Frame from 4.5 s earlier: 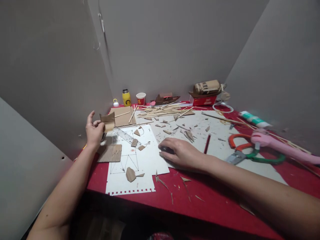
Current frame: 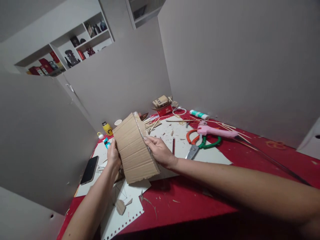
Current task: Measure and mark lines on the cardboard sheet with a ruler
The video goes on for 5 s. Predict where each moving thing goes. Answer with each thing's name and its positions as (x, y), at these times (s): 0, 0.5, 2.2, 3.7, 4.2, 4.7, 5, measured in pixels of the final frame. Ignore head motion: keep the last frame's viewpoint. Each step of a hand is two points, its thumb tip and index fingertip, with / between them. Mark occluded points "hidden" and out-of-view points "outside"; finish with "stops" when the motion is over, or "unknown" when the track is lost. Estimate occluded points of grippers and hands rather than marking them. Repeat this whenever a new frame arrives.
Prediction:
large cardboard sheet: (134, 149) (136, 156) (128, 138) (119, 148) (108, 145) (111, 145) (101, 145)
left hand: (116, 137)/(117, 136) (115, 143)/(116, 142) (122, 152)/(124, 150) (110, 150)/(112, 146) (98, 152)/(105, 145) (100, 150)/(105, 144) (92, 153)/(96, 146)
right hand: (142, 137)/(143, 148) (146, 131)/(141, 141) (128, 183)/(124, 171) (170, 124)/(164, 135) (204, 137)/(203, 138) (185, 148)/(179, 147) (164, 142)/(164, 136)

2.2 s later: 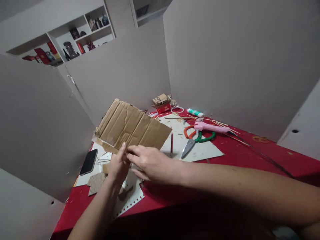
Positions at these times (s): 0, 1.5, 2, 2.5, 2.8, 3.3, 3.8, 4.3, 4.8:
large cardboard sheet: (131, 129) (120, 140) (110, 136) (113, 136) (103, 136) (99, 135) (101, 136) (91, 136) (90, 137)
left hand: (125, 142)/(126, 141) (112, 141)/(114, 138) (100, 142)/(107, 136) (102, 141)/(107, 136) (94, 143)/(98, 137) (88, 145)/(91, 138) (88, 145)/(90, 139) (78, 147)/(83, 138) (78, 149)/(80, 142)
right hand: (131, 169)/(127, 160) (172, 117)/(166, 126) (201, 130)/(200, 132) (183, 141)/(177, 140) (163, 136)/(163, 131) (146, 137)/(148, 129) (137, 144)/(138, 138) (135, 148)/(136, 145) (127, 137)/(128, 133)

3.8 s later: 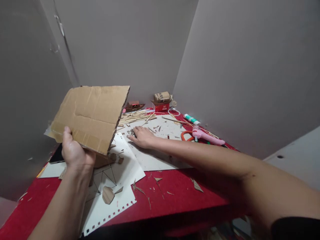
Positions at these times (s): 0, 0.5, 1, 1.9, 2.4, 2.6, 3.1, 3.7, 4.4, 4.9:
large cardboard sheet: (90, 117) (75, 112) (73, 114) (76, 115) (78, 118) (79, 121) (83, 127) (76, 110) (97, 136) (95, 136)
bent cardboard strip: (104, 160) (104, 160) (104, 160) (104, 160) (104, 160) (104, 160) (104, 160) (104, 160) (94, 179) outside
rounded cardboard scrap: (108, 195) (108, 195) (108, 195) (108, 195) (108, 195) (108, 195) (108, 195) (108, 195) (105, 201) hidden
left hand: (68, 125)/(73, 117) (52, 125)/(63, 112) (50, 127)/(56, 117) (57, 127)/(58, 117) (65, 130)/(69, 125) unknown
right hand: (129, 136)/(131, 130) (126, 140)/(127, 136) (118, 125)/(119, 122) (127, 144)/(123, 141) (139, 175)/(134, 159) (146, 195)/(138, 171) outside (103, 165)/(103, 148) (94, 190)/(95, 170) outside

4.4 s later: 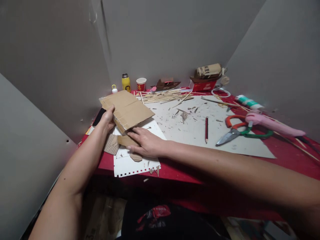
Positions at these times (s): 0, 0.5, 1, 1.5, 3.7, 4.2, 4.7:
large cardboard sheet: (127, 109) (125, 109) (119, 102) (119, 102) hidden (115, 101) (115, 101)
bent cardboard strip: (126, 141) (107, 199) hidden hidden hidden hidden hidden
left hand: (115, 104)/(119, 105) (114, 103)/(117, 105) (107, 105)/(114, 103) (107, 105)/(115, 103) unknown
right hand: (126, 149)/(126, 135) (114, 218)/(108, 178) (145, 134)/(144, 130) (132, 138)/(126, 132) (175, 108)/(178, 104) (131, 148)/(138, 150) (220, 160)/(215, 155)

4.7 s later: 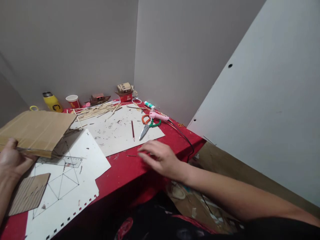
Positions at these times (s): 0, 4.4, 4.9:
large cardboard sheet: (34, 132) (43, 131) (35, 133)
left hand: (20, 139)/(29, 132) (13, 139)/(30, 133) (16, 140)/(30, 134)
right hand: (138, 157)/(138, 153) (164, 117)/(161, 116) (162, 114)/(159, 111)

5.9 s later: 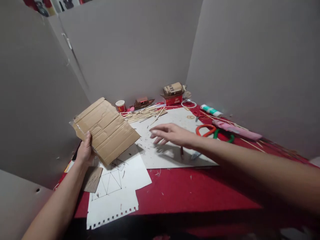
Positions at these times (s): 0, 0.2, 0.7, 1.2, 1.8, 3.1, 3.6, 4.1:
large cardboard sheet: (105, 131) (115, 135) (137, 132) (151, 133) (148, 157) (124, 145) (144, 150) (158, 158)
left hand: (90, 132)/(95, 129) (99, 131)/(104, 130) (135, 140)/(131, 132) (157, 152)/(145, 136) (135, 147)/(136, 143) (113, 135)/(115, 132) (136, 141)/(136, 139) (148, 146)/(145, 142)
right hand: (151, 131)/(148, 134) (139, 145)/(141, 148) (181, 147)/(172, 150) unknown

